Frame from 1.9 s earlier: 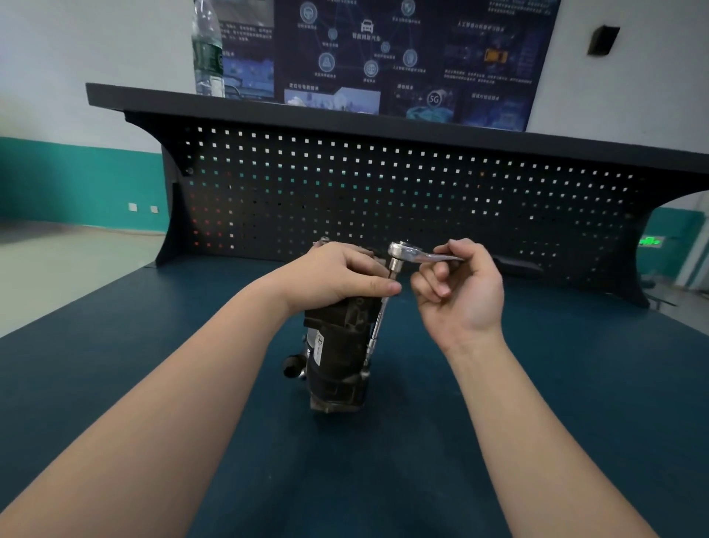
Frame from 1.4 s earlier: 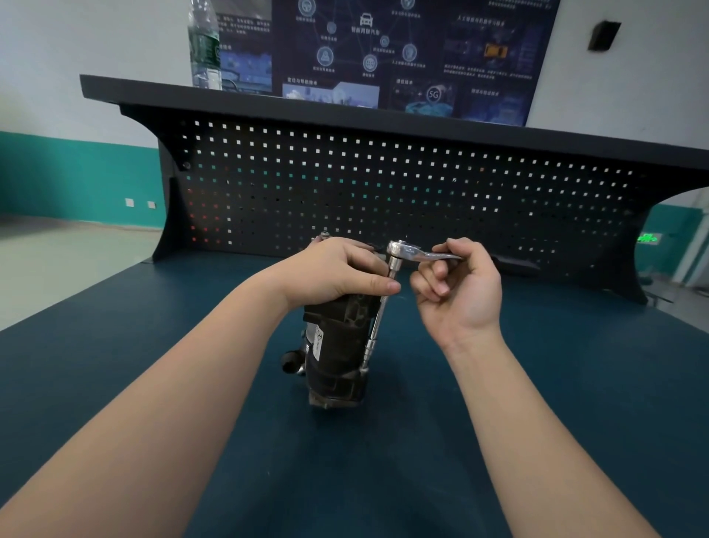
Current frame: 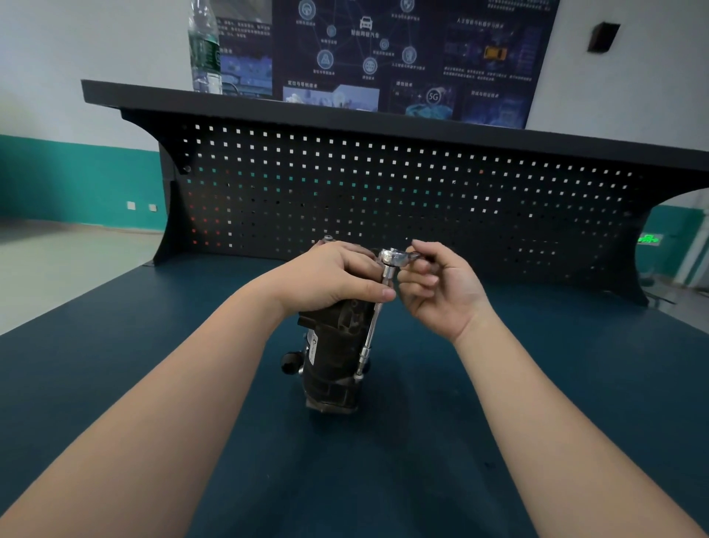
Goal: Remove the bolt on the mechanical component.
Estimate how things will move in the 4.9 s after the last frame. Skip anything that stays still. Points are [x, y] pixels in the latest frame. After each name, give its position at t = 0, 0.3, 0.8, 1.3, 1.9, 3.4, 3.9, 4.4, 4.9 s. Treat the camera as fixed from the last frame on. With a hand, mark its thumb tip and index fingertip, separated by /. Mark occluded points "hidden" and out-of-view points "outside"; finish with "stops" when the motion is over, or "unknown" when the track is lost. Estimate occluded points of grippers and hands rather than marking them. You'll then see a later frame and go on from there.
ratchet wrench with black handle and socket extension: [403, 258] [425, 270] [418, 254] [419, 248] [416, 260] [394, 248] [396, 246] [389, 249] [397, 246]
left hand: [396, 297]/[389, 297] [396, 288]/[397, 290] [398, 283]/[387, 289] [403, 280]/[402, 280] [404, 278]/[402, 280] [392, 274]/[396, 274] [389, 275]/[394, 273] [390, 279]/[390, 278] [386, 276]/[382, 278]
right hand: [412, 244]/[418, 254] [410, 253]/[424, 278] [432, 239]/[443, 259] [429, 235]/[438, 253] [398, 241]/[401, 263] [406, 231]/[402, 252] [407, 229]/[401, 249] [397, 236]/[391, 255] [407, 238]/[406, 244]

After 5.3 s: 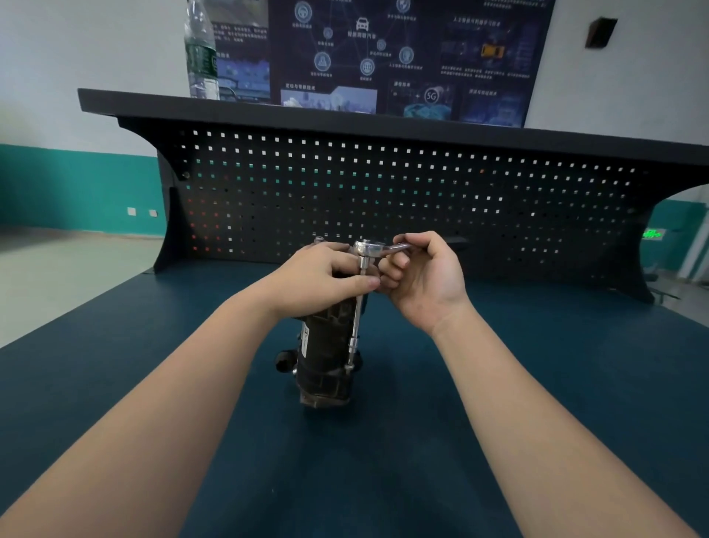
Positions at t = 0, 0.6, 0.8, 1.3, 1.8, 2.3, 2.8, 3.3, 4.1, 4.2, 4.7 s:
left hand: [381, 282]/[385, 280] [378, 287]/[384, 282] [385, 284]/[369, 289] [381, 284]/[378, 288] [380, 292]/[383, 292] [380, 286]/[376, 291] [380, 282]/[377, 291] [378, 281]/[358, 292] [387, 270]/[388, 281] [392, 272]/[386, 284] [380, 270]/[377, 281]
right hand: [401, 239]/[399, 246] [411, 243]/[419, 254] [405, 241]/[407, 249] [404, 240]/[409, 247] [410, 250]/[408, 255] [411, 239]/[408, 254] [394, 248]/[398, 269] [404, 246]/[406, 251] [400, 237]/[401, 253] [407, 239]/[407, 248] [406, 236]/[405, 246]

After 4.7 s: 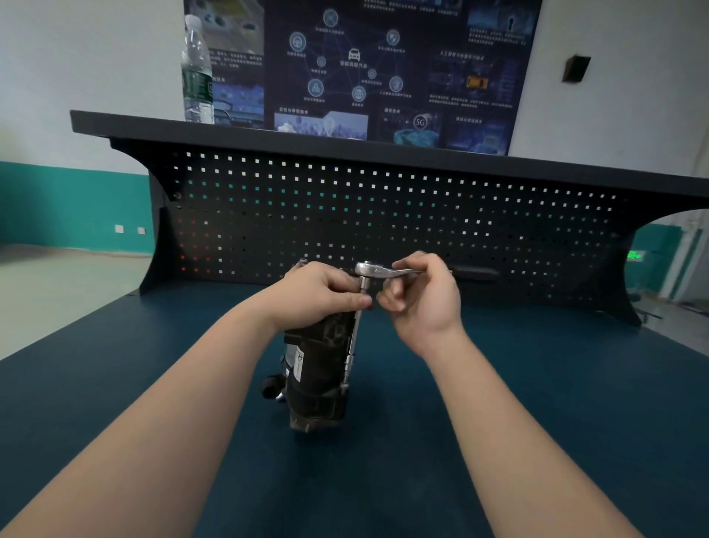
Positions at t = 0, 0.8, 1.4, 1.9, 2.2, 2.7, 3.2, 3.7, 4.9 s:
ratchet wrench with black handle and socket extension: [393, 273] [384, 277] [375, 281] [375, 275] [374, 273] [389, 272] [381, 273] stops
left hand: [375, 298]/[371, 309] [368, 301]/[368, 306] [364, 316]/[359, 322] [365, 306]/[357, 316] [366, 303]/[348, 317] [378, 299]/[371, 312] [366, 300]/[359, 311] [364, 310]/[363, 311] [361, 300]/[360, 298]
right hand: [400, 263]/[400, 274] [390, 269]/[403, 280] [383, 269]/[384, 276] [382, 265]/[389, 285] [389, 270]/[393, 275] [399, 247]/[402, 278] [393, 263]/[409, 277] [390, 258]/[402, 275] [401, 255]/[397, 273]

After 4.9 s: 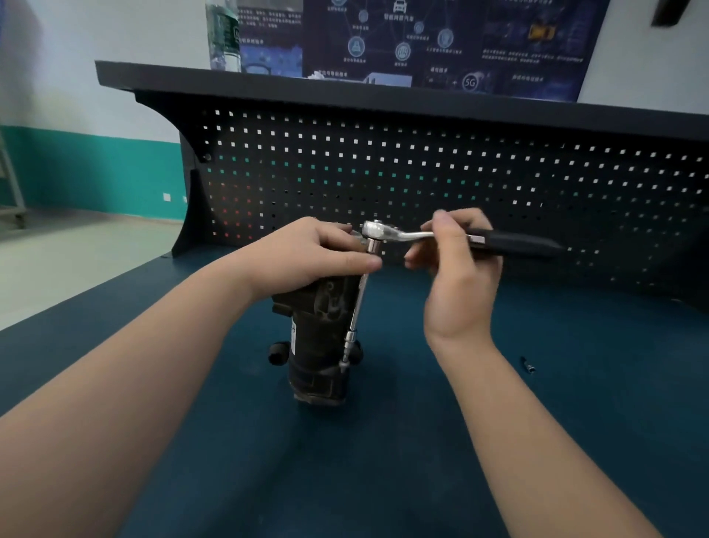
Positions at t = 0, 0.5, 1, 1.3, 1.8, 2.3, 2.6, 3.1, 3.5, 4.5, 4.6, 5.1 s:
ratchet wrench with black handle and socket extension: [412, 235] [411, 235] [412, 244] [472, 282] [486, 293] [483, 294] [476, 290] [478, 285] [493, 288] [488, 283] [503, 287] [507, 289]
black cylindrical mechanical component: [321, 324] [323, 306] [327, 325] [347, 394] [349, 406] [347, 461] [347, 449] [353, 453] [348, 453] [352, 445] [351, 444] [350, 438]
left hand: [385, 267]/[386, 265] [340, 345]/[340, 284] [351, 345]/[335, 263] [385, 411]/[360, 304] [396, 445]/[299, 282] [410, 331]/[400, 295] [449, 367]/[469, 358] [489, 380]/[491, 405] [477, 356]/[465, 388] [468, 358]/[471, 372] stops
right hand: [438, 213]/[432, 234] [426, 219]/[416, 233] [435, 222]/[426, 243] [499, 257]/[492, 286] [516, 263]/[512, 308] [522, 264]/[503, 296] [507, 248]/[524, 302] [487, 248]/[512, 292] [518, 256]/[538, 289] [511, 262]/[520, 280] [535, 258]/[554, 296] [539, 251]/[552, 296]

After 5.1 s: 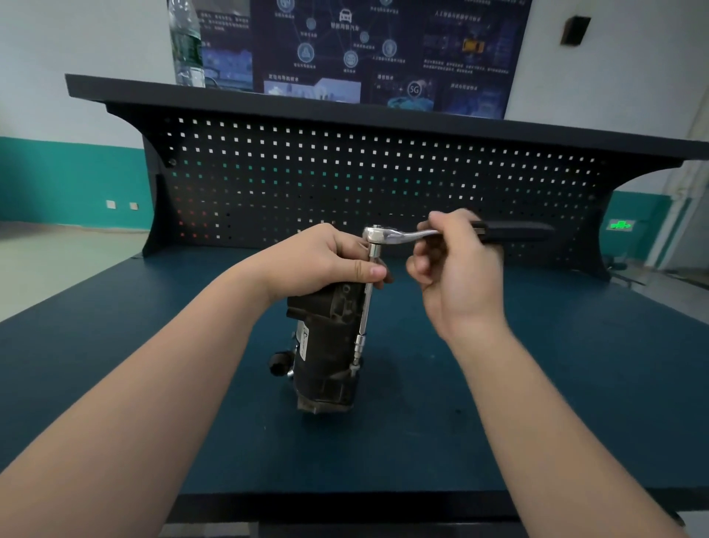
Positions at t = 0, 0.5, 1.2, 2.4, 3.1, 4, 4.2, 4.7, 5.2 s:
ratchet wrench with black handle and socket extension: [411, 236] [410, 239] [405, 251] [409, 238] [410, 235] [415, 233] [398, 236] [408, 236] [404, 244]
left hand: [390, 274]/[394, 285] [389, 277]/[397, 280] [386, 280]/[386, 289] [387, 274]/[395, 276] [387, 274]/[393, 275] [388, 269]/[401, 268] [389, 271]/[397, 271] [384, 269]/[395, 272] [385, 268]/[388, 277]
right hand: [428, 215]/[430, 235] [424, 227]/[441, 240] [393, 224]/[410, 253] [425, 221]/[434, 236] [427, 216]/[432, 233] [427, 218]/[423, 234] [408, 225]/[411, 235] [424, 211]/[423, 235] [392, 227]/[393, 244]

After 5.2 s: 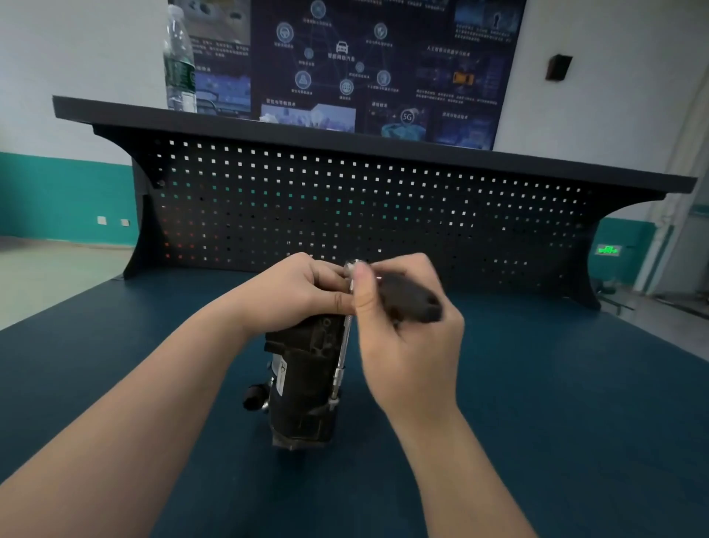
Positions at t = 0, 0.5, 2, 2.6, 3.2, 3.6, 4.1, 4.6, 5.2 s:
ratchet wrench with black handle and socket extension: [383, 286] [383, 271] [368, 283] [337, 274] [394, 272] [385, 270] [373, 279] [380, 267] [391, 270]
left hand: [364, 308]/[368, 318] [369, 300]/[373, 304] [365, 319]/[356, 322] [359, 304]/[350, 315] [367, 305]/[371, 302] [365, 302]/[366, 304] [363, 305]/[348, 319] [374, 313]/[370, 306] [371, 305]/[367, 312]
right hand: [370, 269]/[371, 285] [402, 259]/[401, 267] [347, 273]/[346, 278] [339, 279]/[330, 272] [406, 253]/[397, 269] [395, 262]/[393, 268] [354, 268]/[343, 272] [390, 252]/[382, 262] [373, 231]/[384, 275]

